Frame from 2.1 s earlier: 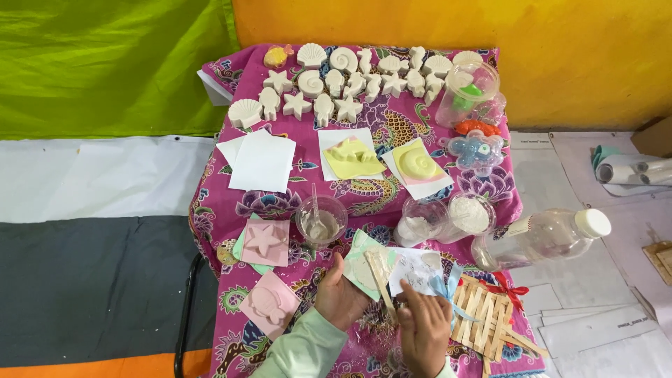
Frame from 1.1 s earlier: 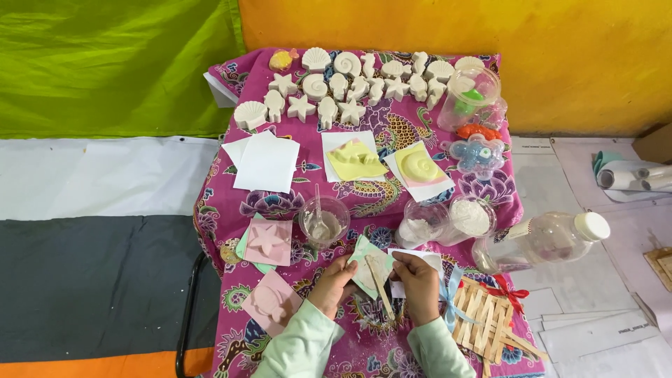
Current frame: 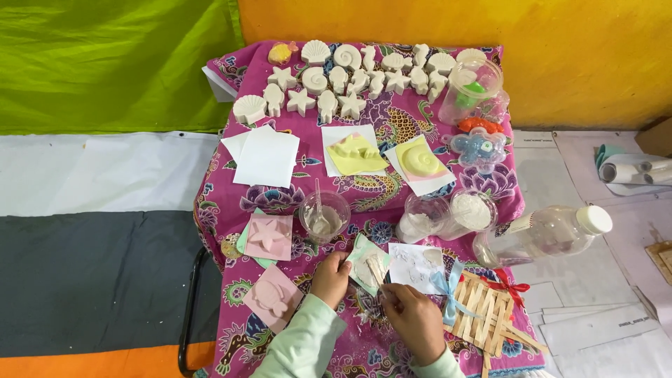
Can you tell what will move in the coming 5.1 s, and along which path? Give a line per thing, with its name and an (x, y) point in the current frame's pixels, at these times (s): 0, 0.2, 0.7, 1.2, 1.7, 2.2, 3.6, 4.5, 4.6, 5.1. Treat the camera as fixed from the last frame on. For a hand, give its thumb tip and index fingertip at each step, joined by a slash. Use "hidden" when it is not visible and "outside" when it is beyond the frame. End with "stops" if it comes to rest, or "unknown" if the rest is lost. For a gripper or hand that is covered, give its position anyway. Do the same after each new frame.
wooden popsicle stick: (379, 279) (386, 284) (378, 274) (385, 290) (400, 276) (396, 271) (393, 270) (382, 283) stops
left hand: (347, 265)/(346, 259) (347, 264)/(350, 260) (345, 263)/(349, 260) (345, 263)/(348, 260) (346, 264)/(351, 263) (346, 265)/(352, 261) (342, 263)/(367, 252) (327, 241)/(372, 241) stops
right hand: (388, 302)/(386, 288) (397, 310)/(396, 293) (388, 287)/(383, 276) (394, 302)/(387, 294) (399, 295)/(397, 284) (400, 282)/(389, 271) (400, 286)/(399, 274) (395, 297)/(392, 286) stops

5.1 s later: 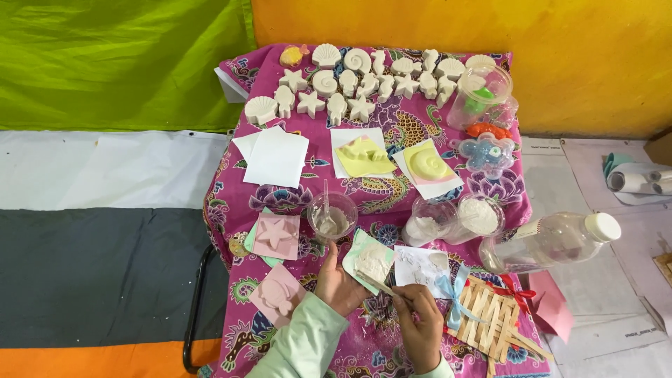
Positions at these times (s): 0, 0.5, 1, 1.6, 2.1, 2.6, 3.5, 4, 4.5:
mint green plastic mold: (369, 261) (369, 261) (367, 262) (372, 263) (374, 267) (369, 275) (371, 273) (384, 275) (377, 274)
wooden popsicle stick: (384, 288) (400, 272) (413, 271) (412, 283) (412, 298) stops
bunch of pink paper sheets: (548, 305) (548, 305) (548, 305) (548, 305) (548, 305) (550, 305) (558, 301) (648, 336) (555, 303)
left hand: (330, 241)/(372, 242) (331, 242)/(374, 244) (332, 243)/(373, 244) (341, 245)/(373, 245) (344, 248)/(377, 250) (337, 256)/(369, 265) (336, 254)/(369, 261) (354, 257)/(385, 259) (347, 256)/(381, 258)
right hand: (395, 299)/(394, 291) (409, 285)/(414, 278) (422, 288)/(426, 289) (421, 292)/(425, 290) (653, 327)/(662, 323) (520, 297)/(532, 287) (530, 286)/(534, 294) (646, 344)/(656, 355) (549, 315)/(548, 298)

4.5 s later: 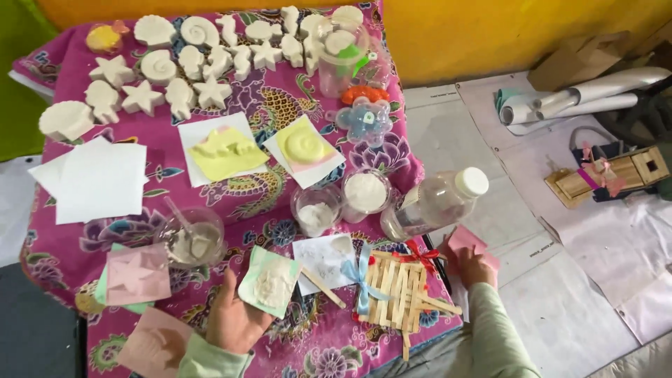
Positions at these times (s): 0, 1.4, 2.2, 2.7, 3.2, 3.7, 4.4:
mint green plastic mold: (270, 281) (222, 308) (187, 345) (194, 319) (217, 330) (221, 329) (183, 359)
bunch of pink paper sheets: (469, 252) hidden (114, 162) (69, 176) (88, 179) stops
left hand: (227, 272)/(275, 261) (230, 270)/(275, 264) (222, 283)/(260, 271) (217, 273)/(258, 267) (215, 276)/(266, 273) (206, 287)/(262, 281) (101, 289)/(105, 285)

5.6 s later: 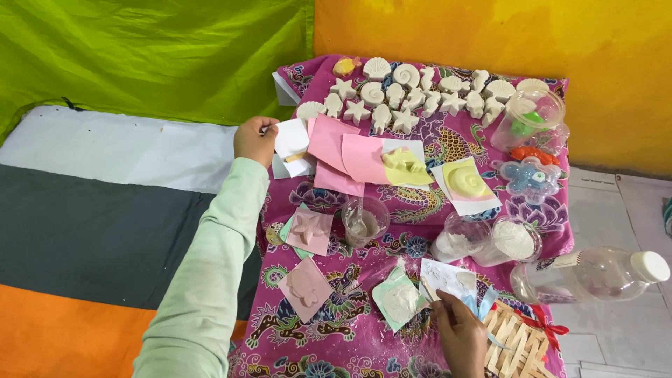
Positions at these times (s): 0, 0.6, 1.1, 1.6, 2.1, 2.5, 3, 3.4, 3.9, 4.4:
white paper square: (293, 141) (288, 149) (287, 146) (289, 157) (283, 151) (285, 152) (270, 135) (288, 131) (380, 221) (430, 282)
left hand: (273, 131)/(276, 127) (270, 140)/(266, 138) (262, 140)/(260, 142) (270, 143)/(266, 145) (248, 136)/(273, 157) (229, 140)/(279, 157) (237, 139)/(278, 158) (266, 141)/(283, 157) (273, 164)/(265, 159) (403, 290)/(380, 264)
right hand: (438, 307)/(441, 295) (433, 308)/(439, 294) (433, 309)/(437, 295) (373, 261)/(369, 247) (285, 174)/(284, 158) (283, 168)/(283, 154) (290, 148)/(285, 139) (331, 139)/(337, 125) (424, 216)/(426, 203) (467, 286)/(476, 268)

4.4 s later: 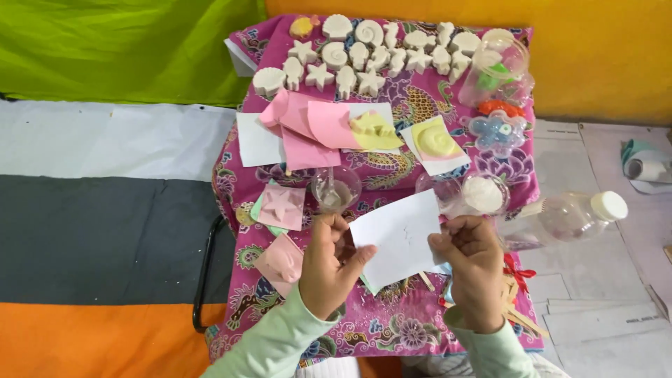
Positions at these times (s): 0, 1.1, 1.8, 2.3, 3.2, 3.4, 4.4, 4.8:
mint green plastic mold: (371, 286) hidden hidden hidden (413, 269) (412, 272) (401, 289) (400, 291)
white paper square: (398, 239) (375, 259) (379, 258) (380, 260) (397, 255) (396, 258) (395, 274) (394, 276)
left hand: (374, 250)/(351, 228) (363, 274)/(356, 262) (362, 260)/(351, 246) (365, 259)/(358, 254) (421, 316)/(422, 296) (411, 302)/(412, 287) (394, 301)/(391, 280) (391, 302)/(389, 280)
right hand: (437, 240)/(445, 222) (397, 258)/(394, 245) (368, 284)/(368, 257) (372, 287)/(375, 260) (423, 289)/(413, 281) (418, 288)/(417, 272) (411, 286)/(410, 277) (408, 287)/(408, 276)

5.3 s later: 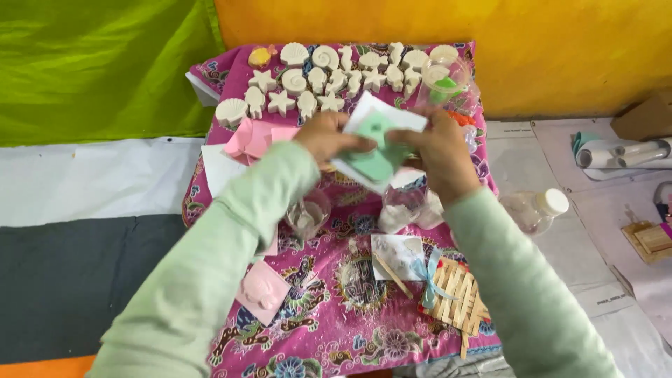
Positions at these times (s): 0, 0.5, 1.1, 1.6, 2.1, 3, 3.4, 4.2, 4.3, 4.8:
mint green plastic mold: (378, 146) (375, 131) (375, 133) (372, 136) (372, 135) (377, 123) stops
white paper square: (378, 136) (377, 122) stops
yellow spiral shell mold: (391, 158) (391, 158) (391, 158) (391, 158) (391, 158) (391, 158) (389, 151) (381, 191) (371, 228) (367, 282)
white paper square: (391, 167) (391, 167) (391, 167) (391, 167) (391, 167) (391, 167) (387, 159) (369, 200) (360, 240) (348, 298)
left hand: (375, 153)/(366, 143) (369, 127)/(357, 116) (363, 114)/(359, 112) (364, 107)/(365, 116) (364, 114)/(363, 119) (361, 116)/(357, 104) (306, 145)/(302, 130) (345, 238)/(345, 213) (350, 253)/(356, 240) (343, 291)/(343, 310)
right hand: (384, 138)/(401, 122) (382, 115)/(401, 106) (379, 118)/(390, 115) (381, 118)/(380, 120) (383, 121)/(380, 122) (393, 144)/(400, 141) (388, 168)/(400, 154) (383, 218)/(392, 181) (372, 256)/(382, 223) (382, 299)/(370, 277)

